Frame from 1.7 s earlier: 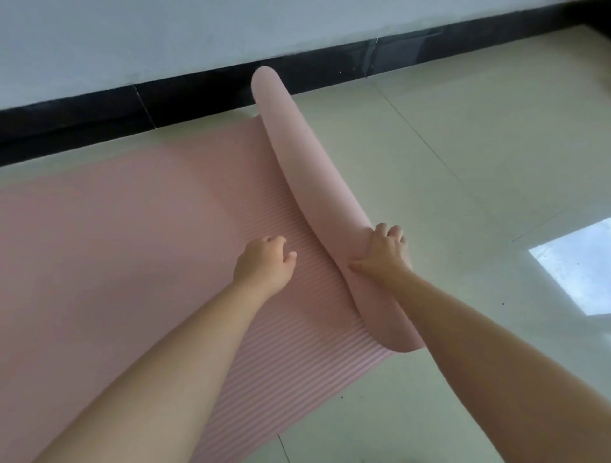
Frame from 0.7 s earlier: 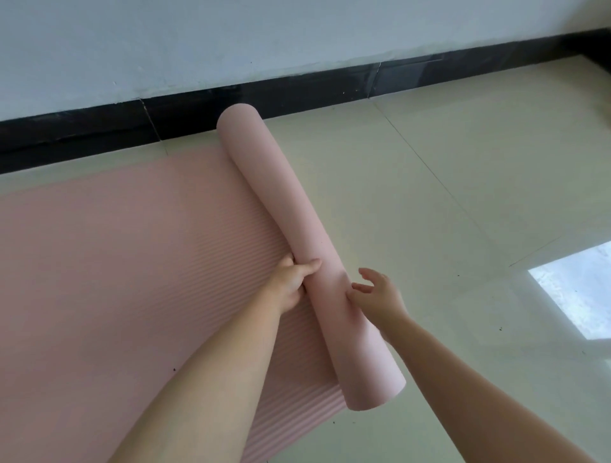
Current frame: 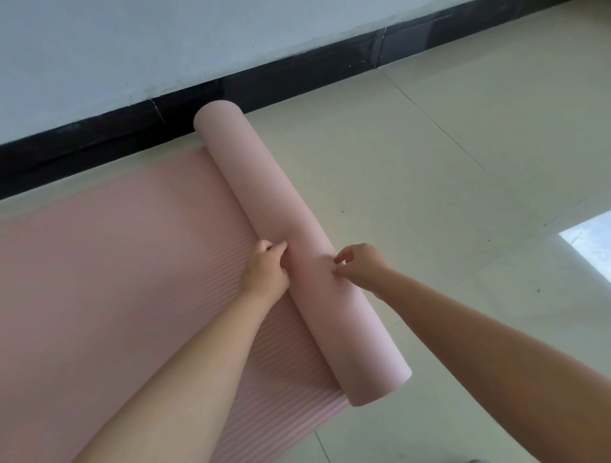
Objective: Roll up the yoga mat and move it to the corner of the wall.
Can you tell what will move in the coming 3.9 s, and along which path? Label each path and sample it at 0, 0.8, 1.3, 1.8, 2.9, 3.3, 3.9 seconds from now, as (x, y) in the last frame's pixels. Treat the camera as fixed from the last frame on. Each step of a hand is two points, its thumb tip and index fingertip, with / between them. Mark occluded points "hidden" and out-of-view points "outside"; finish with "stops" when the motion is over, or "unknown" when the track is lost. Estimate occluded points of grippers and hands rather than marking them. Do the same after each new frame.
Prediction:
pink yoga mat: (291, 253) (231, 287) (200, 302) (166, 316) (25, 397) outside outside
left hand: (277, 266)/(282, 238) (205, 283)/(239, 248) (188, 287)/(192, 265) (133, 303)/(161, 283) (2, 362)/(69, 326) outside outside
right hand: (336, 266)/(333, 262) (279, 306)/(289, 290) (253, 319)/(259, 307) (202, 364)/(195, 345) (73, 433)/(110, 392) outside outside

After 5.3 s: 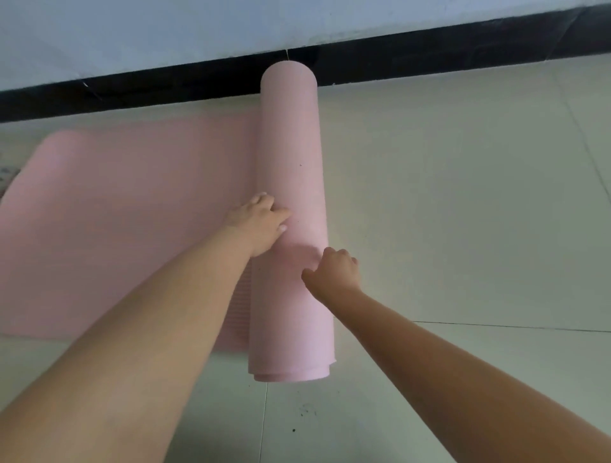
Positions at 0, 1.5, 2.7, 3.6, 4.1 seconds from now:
pink yoga mat: (286, 224) (157, 225) (155, 230) (92, 232) (64, 234)
left hand: (282, 219)/(284, 207) (156, 193)/(175, 185) (154, 208)/(146, 188) (85, 220)/(92, 195) (68, 225)/(68, 190)
right hand: (312, 271)/(318, 264) (181, 257)/(204, 251) (163, 242)/(190, 223) (104, 276)/(115, 266) (90, 265)/(70, 273)

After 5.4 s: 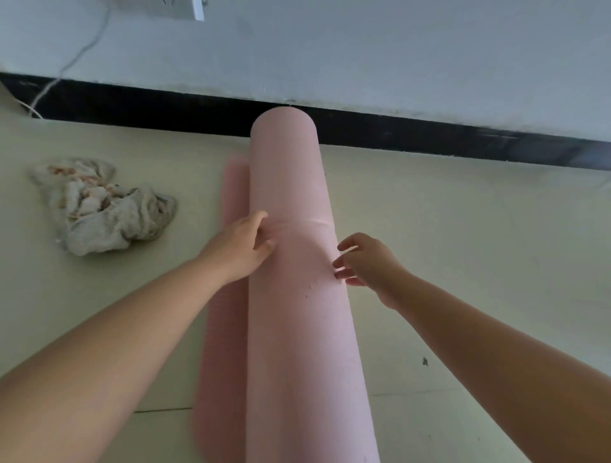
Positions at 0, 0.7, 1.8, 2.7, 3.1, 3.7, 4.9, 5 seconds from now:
pink yoga mat: (298, 282) (289, 265) outside outside outside hidden hidden hidden
left hand: (274, 237)/(263, 214) (248, 211)/(229, 227) outside outside outside unknown
right hand: (348, 263)/(337, 256) (311, 196)/(325, 208) outside outside outside unknown

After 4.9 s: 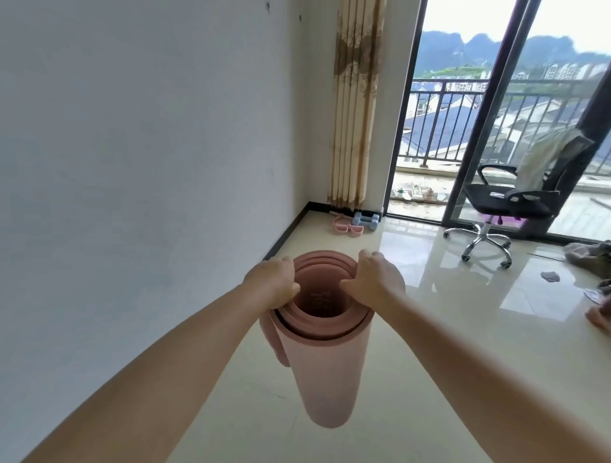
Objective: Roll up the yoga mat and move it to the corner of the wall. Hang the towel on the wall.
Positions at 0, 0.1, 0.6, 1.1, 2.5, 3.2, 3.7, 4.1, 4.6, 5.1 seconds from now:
pink yoga mat: (323, 344) (333, 311) (334, 223) (338, 179) (321, 153) (315, 167) (315, 160) (316, 161) (316, 161) hidden
left hand: (294, 278)/(286, 269) (307, 256)/(298, 250) (327, 194)/(322, 191) (329, 164)/(324, 163) (316, 150)/(312, 151) (310, 165)/(306, 166) (309, 158)/(306, 158) (308, 142)/(303, 144) (320, 142)/(314, 144) (379, 162)/(379, 167)
right hand: (342, 276)/(355, 263) (349, 253)/(360, 244) (350, 196)/(356, 193) (343, 165)/(348, 162) (324, 149)/(325, 148) (320, 163)/(319, 162) (319, 158)/(318, 158) (313, 140)/(309, 141) (315, 136)/(309, 136) (369, 158)/(359, 160)

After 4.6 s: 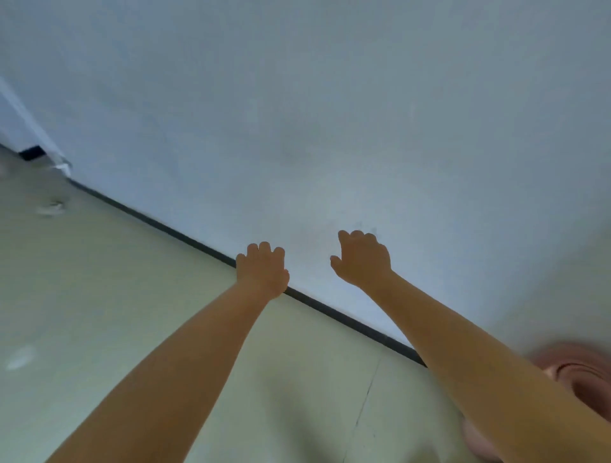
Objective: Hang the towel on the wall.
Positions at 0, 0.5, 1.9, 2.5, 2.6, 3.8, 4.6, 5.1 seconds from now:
left hand: (283, 263)/(275, 249) outside outside outside outside outside (25, 192)/(29, 195) (31, 205)/(37, 208)
right hand: (334, 252)/(342, 238) outside outside outside outside outside (29, 196)/(35, 199) (40, 206)/(41, 208)

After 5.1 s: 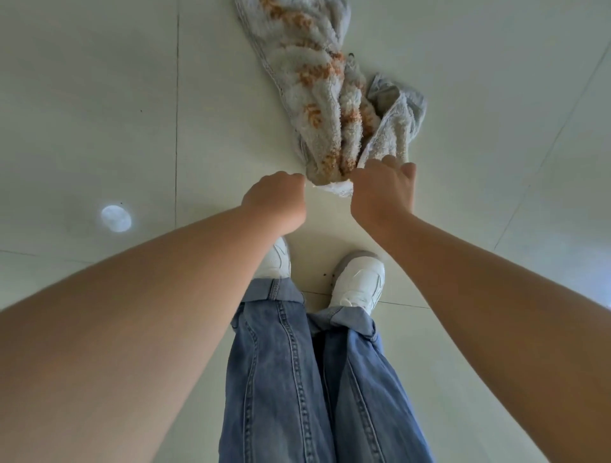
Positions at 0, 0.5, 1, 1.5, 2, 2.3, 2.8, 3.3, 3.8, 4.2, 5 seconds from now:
beige towel with orange pattern: (334, 100) (338, 103) (366, 101) hidden hidden hidden hidden hidden hidden hidden hidden
left hand: (290, 194)/(293, 180) (302, 193)/(313, 166) (376, 174)/(369, 184) unknown
right hand: (371, 187)/(357, 185) (370, 191)/(358, 188) (488, 223)/(472, 222) unknown

